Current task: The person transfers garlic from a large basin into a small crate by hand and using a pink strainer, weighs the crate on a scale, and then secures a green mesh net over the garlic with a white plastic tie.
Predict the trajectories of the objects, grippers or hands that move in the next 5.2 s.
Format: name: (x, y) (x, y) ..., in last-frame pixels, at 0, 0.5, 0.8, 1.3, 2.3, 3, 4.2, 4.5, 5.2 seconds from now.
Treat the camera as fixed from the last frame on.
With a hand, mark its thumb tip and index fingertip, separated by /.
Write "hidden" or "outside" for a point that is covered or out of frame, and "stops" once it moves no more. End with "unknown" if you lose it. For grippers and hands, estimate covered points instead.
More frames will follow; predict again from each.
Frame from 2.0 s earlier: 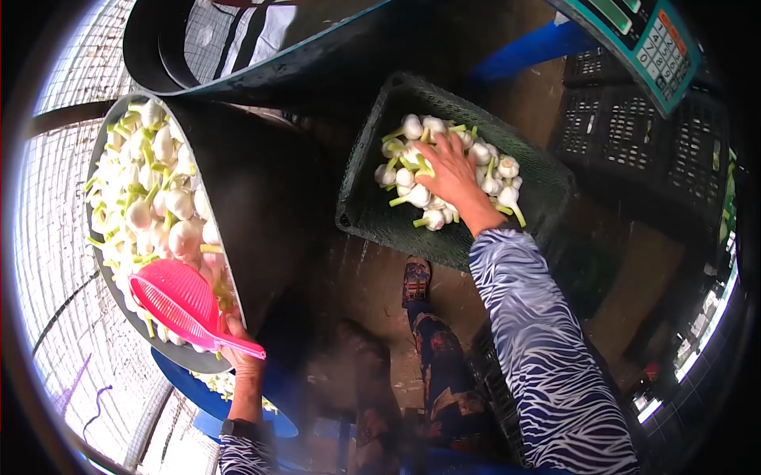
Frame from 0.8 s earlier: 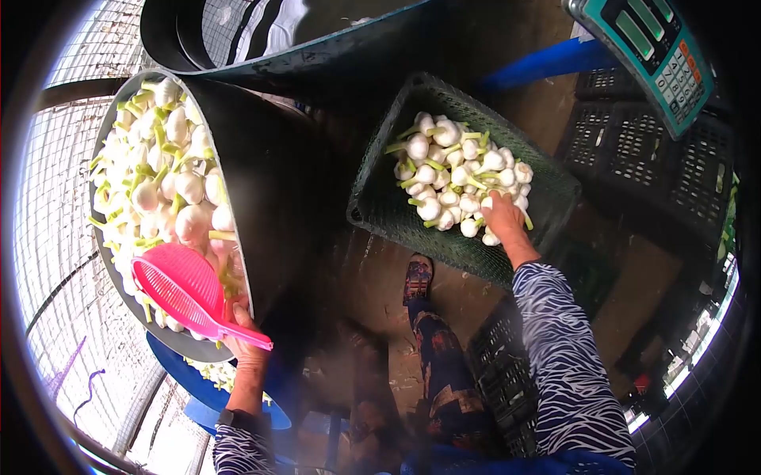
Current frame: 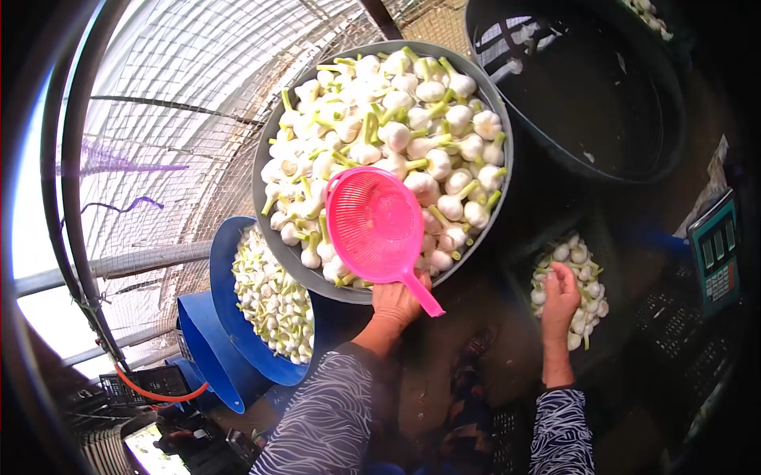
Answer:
pink plastic strainer: (375, 226) (363, 225) (427, 128) (437, 155) (426, 171) (540, 210) (396, 138) (404, 147) (399, 169)
scoop of garlic bulbs: hidden hidden hidden (394, 171) (383, 177) (499, 208) hidden hidden hidden
scoop of garlic bulbs: hidden hidden hidden hidden hidden hidden (334, 181) (353, 182) (372, 178)
left hand: (422, 275)/(416, 274) (417, 276)/(412, 256) (272, 211)/(251, 199) (312, 184)/(325, 200) (348, 142)/(360, 134) (467, 192)/(472, 154) (309, 218)/(311, 226) (311, 198)/(339, 212) (321, 174)/(341, 171)
right hand: (551, 275)/(551, 265) (391, 243)/(394, 216) (461, 180)/(477, 115) (437, 189)/(461, 145) (419, 204)/(453, 164) (521, 282)/(584, 234) (442, 177)/(435, 108) (413, 188)/(427, 137) (405, 202)/(429, 152)

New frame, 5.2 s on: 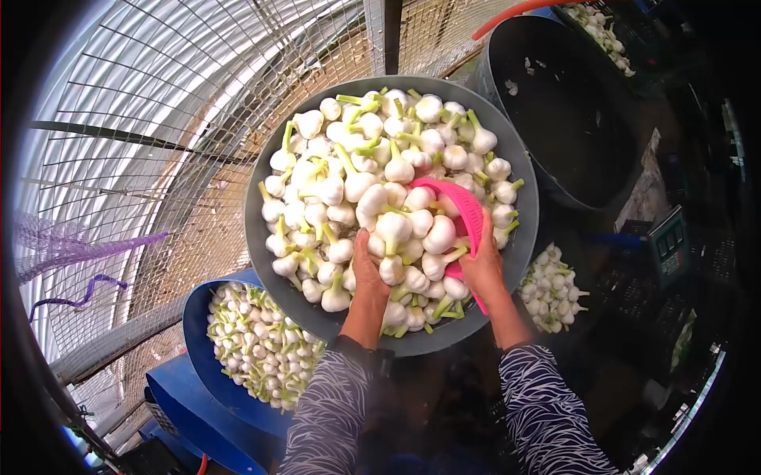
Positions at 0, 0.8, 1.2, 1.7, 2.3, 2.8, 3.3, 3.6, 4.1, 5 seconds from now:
pink plastic strainer: (454, 223) (553, 258) (613, 315) (634, 309) (461, 201) (435, 228) (441, 251) (428, 254) (413, 254) (592, 306)
scoop of garlic bulbs: (411, 228) (515, 270) (568, 307) (552, 298) (552, 298) (552, 298) (552, 298) (552, 298) (552, 298) hidden
scoop of garlic bulbs: hidden hidden hidden hidden hidden (419, 227) (408, 242) (392, 247) (406, 248) (578, 305)
left hand: (362, 230)/(375, 222) (562, 299)/(549, 270) (588, 312)/(564, 300) (393, 322)/(351, 315) (303, 310)/(302, 312) (302, 315)/(292, 319) (305, 313)/(295, 322) (303, 315)/(294, 322) (304, 313)/(297, 321) (294, 309)/(294, 308)
right hand: (467, 255)/(488, 209) (598, 327)/(643, 295) (613, 343)/(637, 326) (628, 338)/(653, 324) (492, 242)/(498, 191) (455, 248)/(478, 217) (425, 258)/(423, 249) (411, 259)/(410, 249) (442, 297)/(435, 272) (586, 325)/(611, 315)

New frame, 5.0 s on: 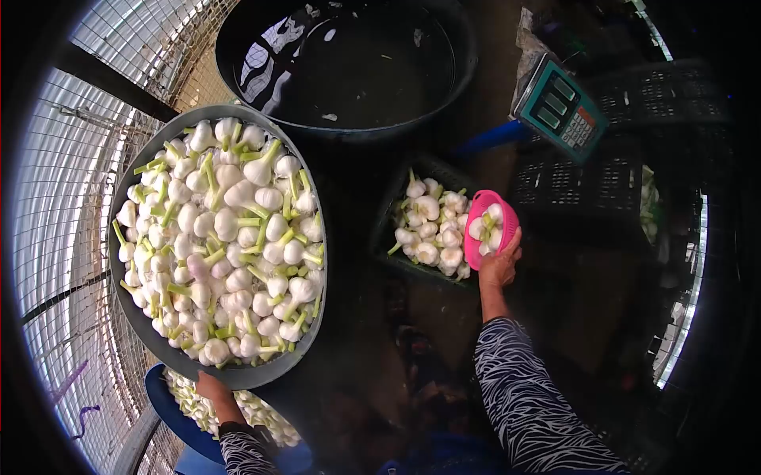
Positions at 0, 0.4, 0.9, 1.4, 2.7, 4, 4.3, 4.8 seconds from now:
pink plastic strainer: (490, 229) (497, 235) (512, 216) (230, 275) stops
scoop of garlic bulbs: (486, 228) (493, 235) (465, 234) (465, 234) hidden hidden hidden hidden
left hand: (199, 368)/(203, 367) (199, 367)/(204, 368) (200, 367)/(205, 369) (264, 357)/(230, 349) (331, 225)/(295, 216) (325, 209)/(308, 218) (322, 211)/(305, 218) (327, 212)/(307, 225)
right hand: (492, 255)/(520, 229) (508, 262)/(528, 232) (518, 251)/(540, 214) (304, 302)/(323, 251) (481, 249)/(478, 249) (493, 330)/(492, 326) (488, 257)/(483, 252) (487, 255)/(487, 256)

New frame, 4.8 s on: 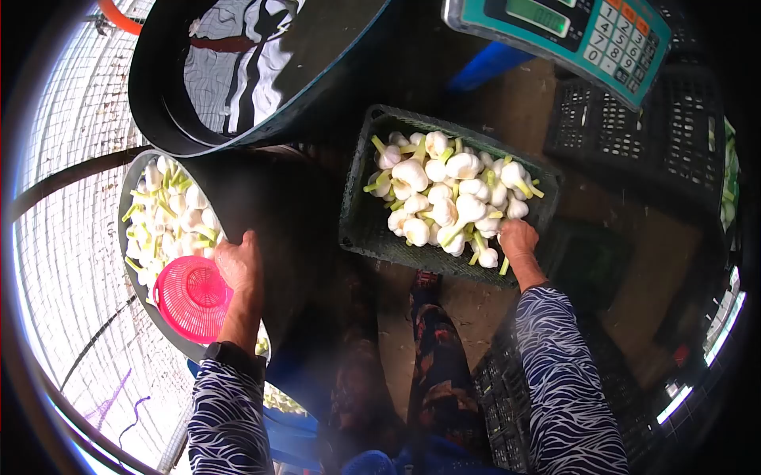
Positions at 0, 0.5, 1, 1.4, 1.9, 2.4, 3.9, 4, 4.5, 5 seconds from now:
left hand: (247, 233)/(237, 247) (248, 233)/(233, 243) (245, 233)/(234, 236) (244, 233)/(232, 238) (247, 234)/(236, 237) (248, 233)/(237, 236) stops
right hand: (507, 231)/(507, 231) (454, 159)/(459, 151) (450, 140)/(448, 133) (474, 120)/(472, 112) (432, 139)/(418, 131) (443, 139)/(426, 135) (377, 216)/(377, 213) (376, 215)/(377, 212) (379, 167)/(383, 159) (380, 194)/(390, 196)

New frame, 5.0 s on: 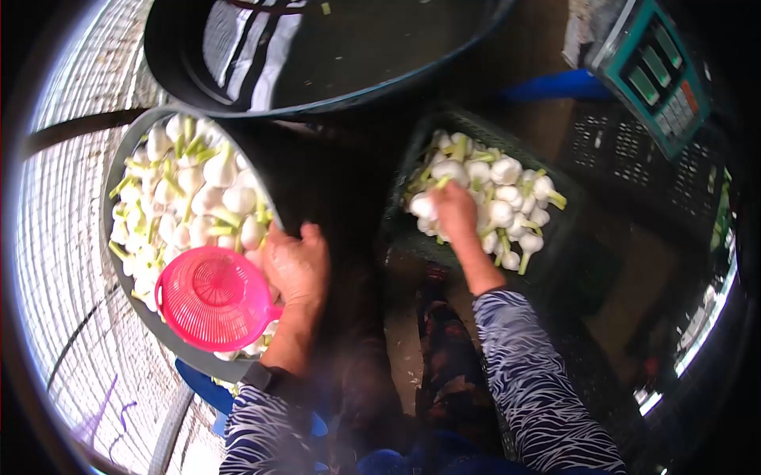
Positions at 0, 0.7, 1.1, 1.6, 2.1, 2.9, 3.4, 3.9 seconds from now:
large garlic bulb: (448, 175) (452, 178) (453, 137) (444, 137) stops
left hand: (306, 227)/(288, 221) (304, 230)/(282, 234) (298, 226)/(264, 221) (304, 227)/(274, 229) (300, 228)/(277, 229) (300, 227)/(277, 233) (304, 225)/(283, 235) (311, 231)/(284, 231)
right hand: (433, 192)/(440, 194) (425, 213)/(428, 197) (435, 173)/(466, 146) (488, 252)/(502, 223) (525, 182)/(545, 179) (480, 226)/(479, 200) (489, 191)/(477, 167) (499, 265)/(489, 248)

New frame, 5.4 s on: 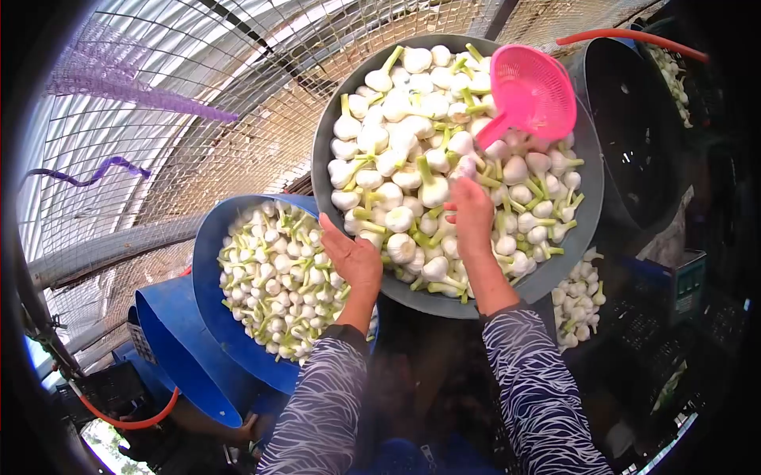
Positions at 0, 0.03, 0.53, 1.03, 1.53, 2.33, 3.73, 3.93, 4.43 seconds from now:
pink plastic strainer: (533, 93) (525, 108) stops
handful of garlic bulbs: (407, 247) (407, 247) (416, 237) (457, 252) (606, 302) hidden hidden hidden hidden
garlic bulb with green stem: hidden hidden hidden hidden hidden (476, 230) (583, 315) (580, 324) hidden
left hand: (358, 239)/(320, 216) (358, 241)/(320, 217) (357, 236)/(321, 212) (387, 242)/(386, 202) (403, 246)/(393, 227) (491, 228)/(473, 213) (600, 294)/(586, 287) (591, 307)/(583, 310) (582, 315)/(569, 297)
right hand: (460, 183)/(472, 173) (437, 187)/(457, 171) (405, 254)/(396, 241) (452, 275)/(450, 251) (605, 315)/(620, 294) (514, 182)/(520, 161) (593, 326)/(600, 319) (577, 350)/(581, 344) (557, 377)/(557, 374)

